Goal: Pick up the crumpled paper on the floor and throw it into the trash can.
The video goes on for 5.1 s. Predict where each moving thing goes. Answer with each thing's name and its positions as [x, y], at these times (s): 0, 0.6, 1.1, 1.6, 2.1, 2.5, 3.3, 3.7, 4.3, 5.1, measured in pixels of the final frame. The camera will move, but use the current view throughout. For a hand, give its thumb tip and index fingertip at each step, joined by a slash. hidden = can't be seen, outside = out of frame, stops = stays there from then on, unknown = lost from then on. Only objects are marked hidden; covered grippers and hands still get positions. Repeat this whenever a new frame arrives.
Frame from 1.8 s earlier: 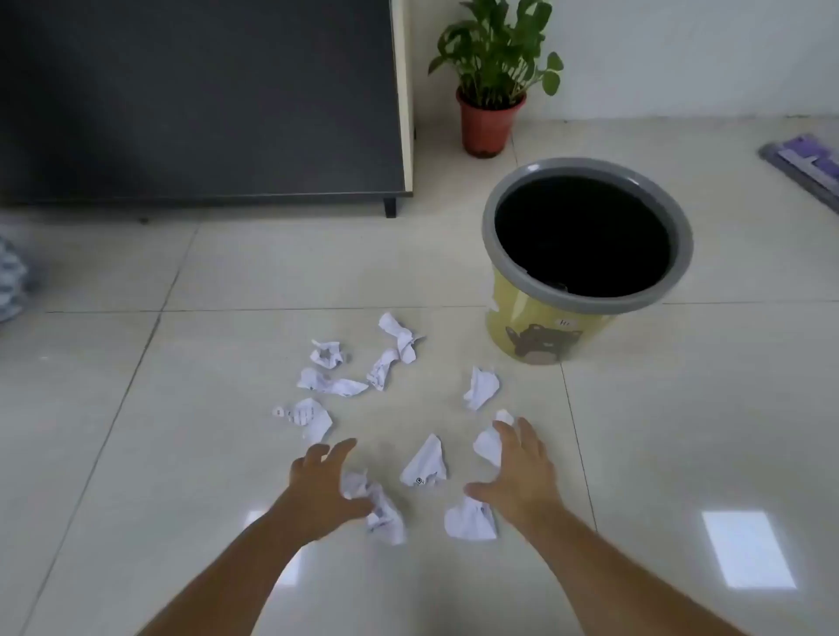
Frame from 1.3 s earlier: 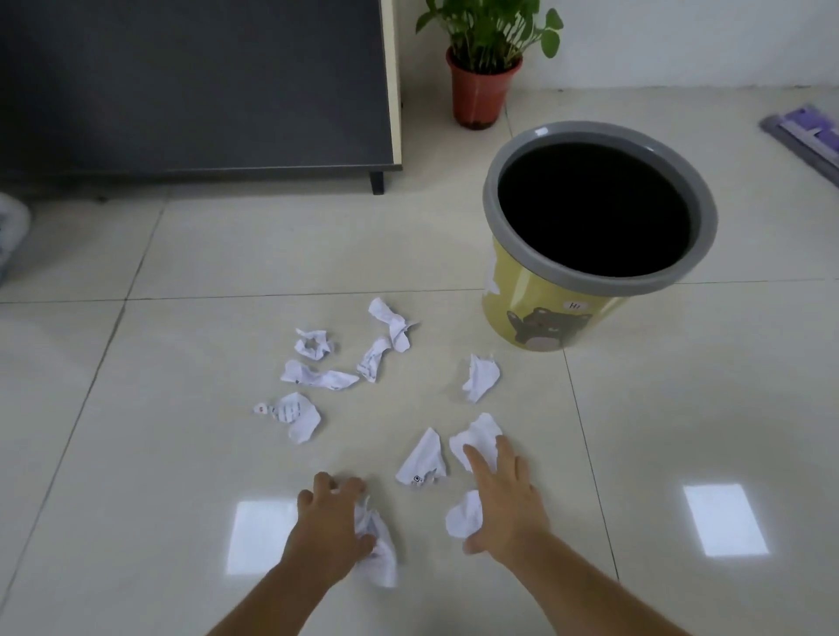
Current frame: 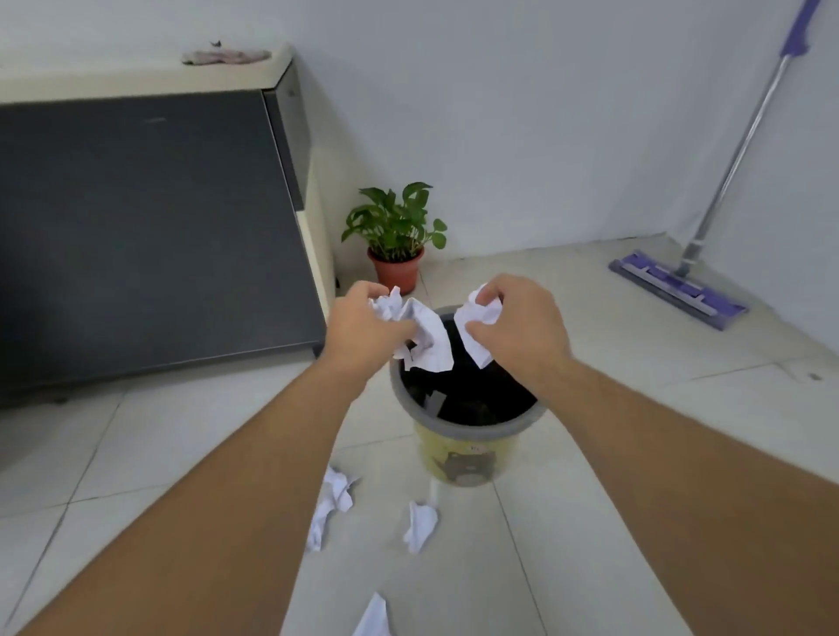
crumpled white paper: [419, 330] [469, 415] hidden hidden hidden hidden hidden hidden hidden hidden
crumpled white paper: [475, 334] [493, 395] hidden hidden hidden hidden hidden hidden hidden hidden
crumpled white paper: [480, 312] [486, 386] [486, 386] [486, 386] [486, 386] [486, 386] [486, 386] hidden hidden hidden
crumpled white paper: [374, 618] [374, 618] [374, 618] [374, 618] outside [339, 576] [482, 330] [480, 352] hidden hidden
crumpled white paper: [419, 526] [419, 526] [419, 526] [402, 547] [352, 612] [337, 497] [482, 277] [491, 321] hidden hidden
crumpled white paper: [236, 605] [236, 605] [236, 605] [244, 613] outside [327, 535] [474, 282] [482, 314] hidden hidden
crumpled white paper: [262, 555] [262, 555] [262, 555] [273, 562] [314, 599] [306, 514] [429, 261] [423, 319] hidden hidden
left hand: [415, 321]/[392, 296] [412, 314]/[374, 308] [252, 601]/[243, 515] outside/[262, 542] outside/[337, 625] [334, 555]/[334, 539] [470, 302]/[459, 287] [477, 372]/[463, 335] [321, 475]/[296, 415] [315, 545]/[317, 529]
right hand: [474, 319]/[477, 301] [500, 326]/[504, 310] [375, 526]/[392, 481] [357, 624]/[375, 536] outside/[352, 624] [345, 539]/[339, 521] [491, 298]/[493, 302] [493, 356]/[501, 315] [350, 417]/[350, 391] [341, 523]/[333, 515]

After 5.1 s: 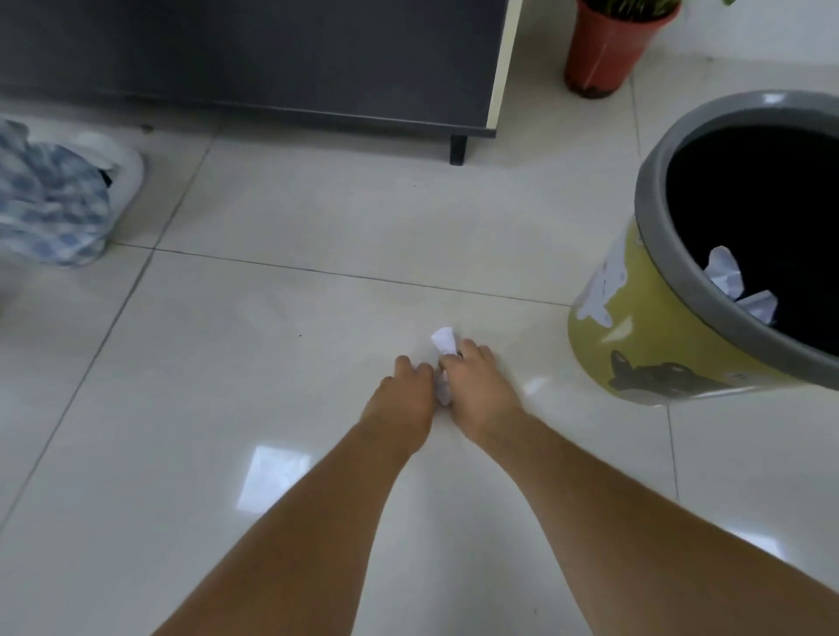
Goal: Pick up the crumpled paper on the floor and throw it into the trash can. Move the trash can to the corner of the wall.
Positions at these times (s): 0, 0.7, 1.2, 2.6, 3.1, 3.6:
twisted white paper: [446, 342] [620, 18] hidden hidden hidden hidden
crumpled white paper: [442, 386] [570, 118] outside hidden hidden hidden
left hand: [417, 398]/[420, 378] [569, 158]/[565, 96] outside outside unknown
right hand: [454, 384]/[442, 369] [585, 132]/[560, 82] outside outside unknown

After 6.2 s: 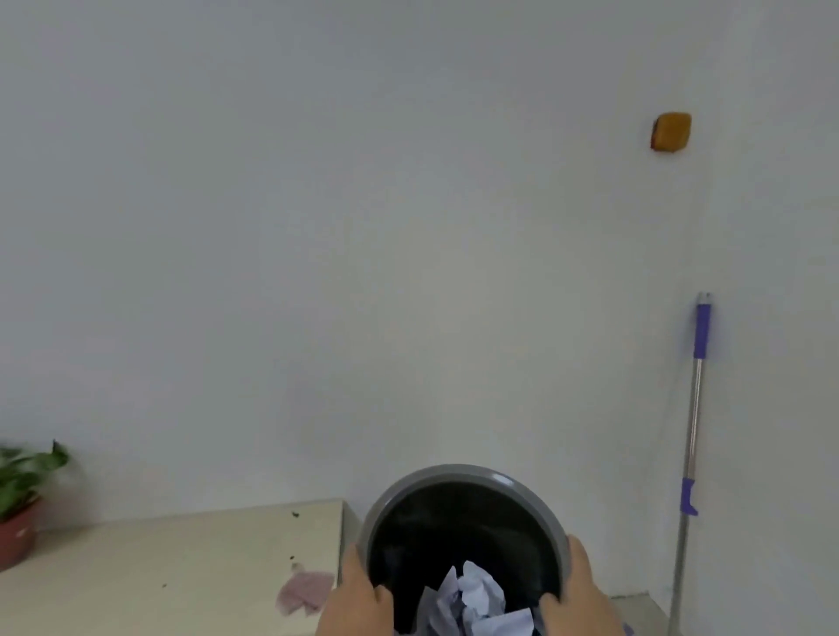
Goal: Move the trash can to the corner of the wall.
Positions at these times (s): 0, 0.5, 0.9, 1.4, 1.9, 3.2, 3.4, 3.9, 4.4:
yellow trash can with gray rim: [464, 557] [443, 467] [429, 476] [446, 483] [546, 454] [585, 361] [587, 364] [575, 411] [564, 553]
left hand: [379, 567]/[349, 532] [340, 465]/[332, 449] [327, 463]/[324, 447] [352, 455]/[347, 435] [463, 424]/[449, 406] [535, 351]/[526, 343] [536, 356]/[528, 349] [530, 393]/[523, 386] [522, 537]/[514, 523]
right hand: [533, 586]/[551, 533] [536, 470]/[551, 423] [526, 474]/[542, 431] [540, 476]/[561, 436] [627, 444]/[644, 411] [633, 359]/[645, 345] [634, 361]/[645, 349] [623, 410]/[629, 395] [609, 563]/[616, 542]

